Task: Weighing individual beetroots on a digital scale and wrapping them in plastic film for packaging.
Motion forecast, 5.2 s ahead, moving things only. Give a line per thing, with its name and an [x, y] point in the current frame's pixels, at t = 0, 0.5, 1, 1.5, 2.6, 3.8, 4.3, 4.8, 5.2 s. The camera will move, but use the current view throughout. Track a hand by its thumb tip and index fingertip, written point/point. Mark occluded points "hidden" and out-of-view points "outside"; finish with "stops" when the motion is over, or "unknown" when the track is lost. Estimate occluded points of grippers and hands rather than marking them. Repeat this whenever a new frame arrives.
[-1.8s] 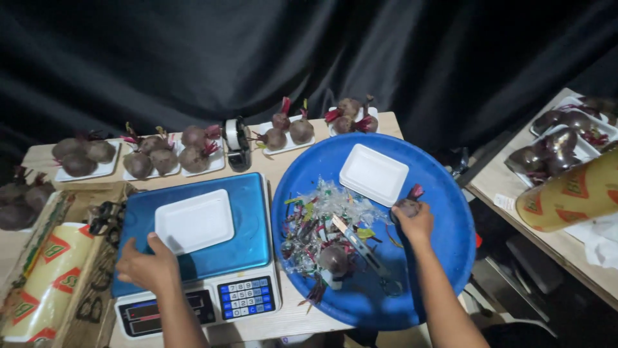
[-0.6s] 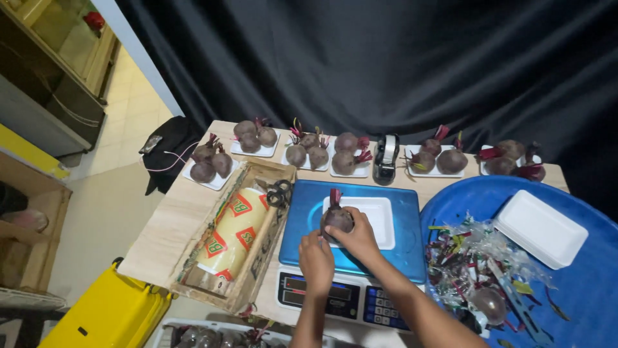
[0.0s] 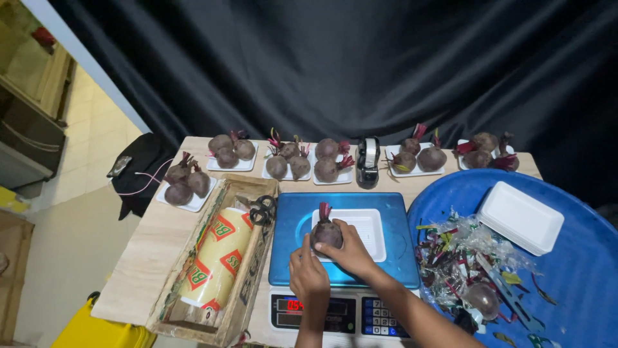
left hand: [312, 254]/[305, 235] [306, 258]/[301, 242] [392, 334]/[399, 346] outside outside outside outside outside outside
right hand: [318, 246]/[330, 221] [375, 245]/[369, 238] [428, 310]/[432, 332] outside outside outside outside outside outside

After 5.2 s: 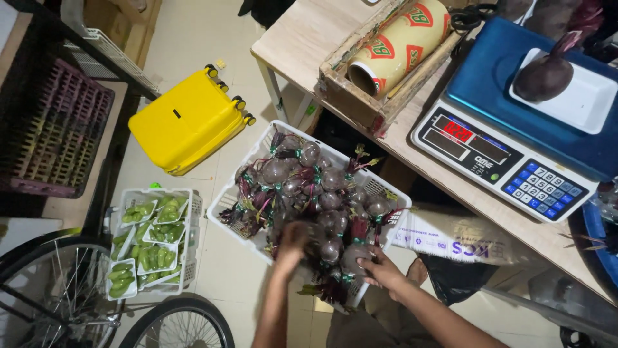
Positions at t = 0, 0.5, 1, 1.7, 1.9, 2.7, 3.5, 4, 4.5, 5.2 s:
beetroot with long dark stalks: [358, 259] [373, 271] [370, 242] [372, 237] [370, 244] [369, 236] [571, 250] outside outside outside
plastic-wrapped beetroot: hidden hidden hidden hidden hidden [290, 211] [540, 223] outside outside outside
clear plastic wrapper with green tape: [358, 257] [373, 271] [370, 242] [372, 237] [370, 244] [369, 236] [572, 249] outside outside outside
left hand: [307, 228]/[305, 225] [294, 172]/[268, 158] [301, 212]/[283, 202] [241, 178]/[242, 171] [257, 169]/[236, 162] [302, 212]/[279, 197] [549, 236]/[520, 199] outside/[617, 168] outside outside
right hand: [358, 258]/[366, 247] [372, 248]/[364, 256] [381, 224]/[370, 237] [388, 223]/[370, 226] [388, 222]/[360, 237] [386, 218]/[359, 230] outside/[569, 231] outside outside outside

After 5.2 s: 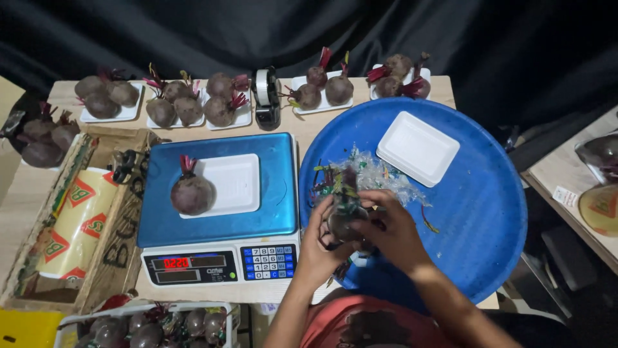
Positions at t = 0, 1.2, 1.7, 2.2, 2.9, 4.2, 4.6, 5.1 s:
beetroot with long dark stalks: [347, 220] [337, 244] [326, 249] [348, 265] [305, 221] [313, 207] [307, 194] [329, 205]
clear plastic wrapper with green tape: [347, 217] [337, 240] [326, 243] [355, 252] [323, 221] [323, 209] [320, 207] [335, 211]
left hand: [363, 243]/[329, 194] [359, 244]/[334, 225] [352, 249]/[315, 229] [360, 283]/[354, 246] [278, 207]/[320, 214] [334, 215]/[299, 187] [317, 205]/[290, 179] [314, 201]/[315, 185]
right hand: [351, 224]/[359, 191] [346, 233]/[377, 251] [361, 224]/[363, 232] [362, 188]/[366, 191] [403, 273]/[406, 265] [349, 211]/[347, 210] [348, 222]/[335, 221] [347, 206]/[348, 190]

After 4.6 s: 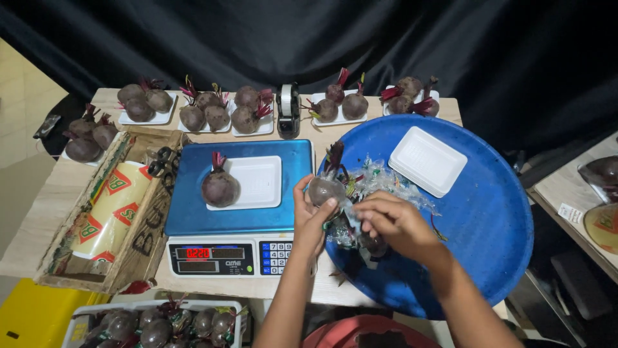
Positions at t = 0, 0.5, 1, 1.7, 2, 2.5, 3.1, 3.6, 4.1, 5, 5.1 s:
beetroot with long dark stalks: [325, 191] [346, 201] [369, 238] [322, 209] [331, 213] [334, 208] [349, 203] [358, 201] [361, 197] [343, 213] [350, 215]
blue utility knife: [416, 247] [416, 247] [416, 247] [416, 247] [416, 247] hidden hidden hidden hidden [391, 217] [394, 217]
clear plastic wrapper with green tape: [338, 201] [357, 207] [392, 231] [354, 213] [376, 203] [358, 200] [377, 198] [382, 213] [392, 197] [422, 177] [422, 177]
left hand: [334, 201]/[310, 178] [332, 196]/[332, 184] [355, 196]/[381, 208] [297, 183]/[324, 181] [311, 191]/[324, 194] [332, 217]/[323, 186] [351, 212]/[345, 197] [360, 209]/[341, 187] [369, 208]/[344, 197] [329, 203]/[346, 201] [327, 201]/[357, 204]
right hand: [365, 214]/[352, 212] [363, 202]/[363, 188] [367, 195]/[365, 196] [400, 225]/[398, 226] [395, 189]/[386, 176] [368, 185]/[367, 184] [378, 190]/[383, 198] [375, 201]/[372, 189] [385, 195]/[384, 195] [390, 238]/[399, 220] [398, 233]/[402, 219]

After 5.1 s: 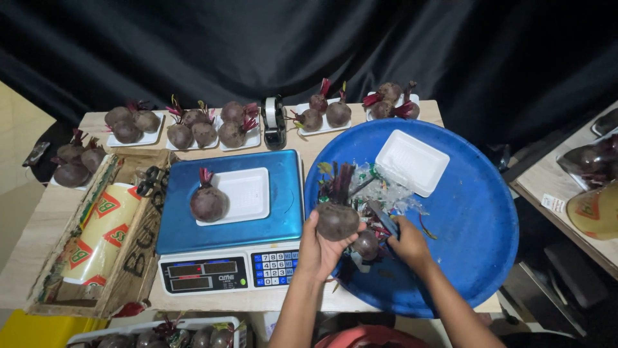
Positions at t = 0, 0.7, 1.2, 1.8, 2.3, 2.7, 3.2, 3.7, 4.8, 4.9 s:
beetroot with long dark stalks: [337, 220] [339, 223] [341, 230] [339, 231] [339, 232] [336, 232] [334, 236] [336, 232] stops
blue utility knife: [384, 219] [376, 226] [379, 234] [379, 235] [378, 230] [379, 224] [376, 237] [380, 225] [370, 228] [370, 228]
left hand: [314, 208]/[343, 209] [318, 207]/[345, 216] [316, 209]/[337, 214] [316, 211]/[334, 213] [312, 212]/[331, 210] [313, 212]/[343, 218] [313, 213]/[352, 226] [315, 215]/[340, 217] [342, 230]/[338, 212] [344, 233]/[336, 209]
right hand: [389, 235]/[392, 221] [391, 241]/[375, 209] [372, 239]/[361, 205] [368, 236]/[363, 210] [373, 242]/[364, 211] [390, 233]/[371, 203] [372, 251]/[360, 219] [382, 230]/[375, 195] [367, 241]/[367, 212] [367, 241]/[363, 214]

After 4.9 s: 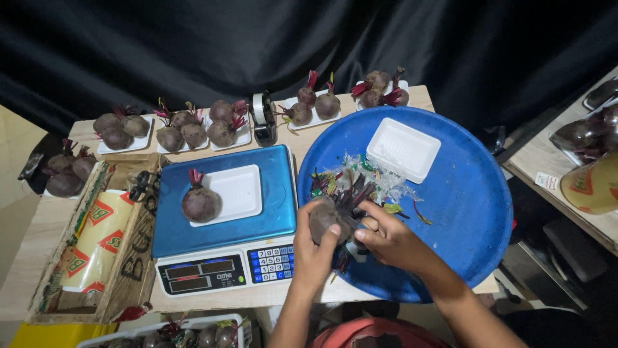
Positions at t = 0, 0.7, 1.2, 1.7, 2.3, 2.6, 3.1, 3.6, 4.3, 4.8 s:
beetroot with long dark stalks: [330, 223] [331, 223] [327, 221] [324, 215] [329, 217] [319, 210] [323, 209] [326, 214] [324, 220] [324, 228]
blue utility knife: [361, 218] [354, 221] [351, 218] [351, 217] [358, 219] [355, 217] [354, 215] [352, 214] [352, 222] [346, 222]
left hand: [334, 226]/[325, 203] [352, 237]/[324, 201] [348, 237]/[323, 202] [345, 227]/[318, 205] [343, 226]/[337, 218] [344, 221]/[309, 200] [336, 221]/[303, 195] [341, 225]/[308, 200] [302, 211]/[327, 209] [316, 218]/[327, 210]
right hand: [358, 232]/[354, 205] [352, 226]/[375, 262] [352, 228]/[371, 255] [359, 230]/[356, 204] [358, 221]/[349, 202] [359, 225]/[353, 203] [359, 226]/[351, 197] [352, 222]/[347, 199] [360, 227]/[351, 194] [348, 229]/[346, 190]

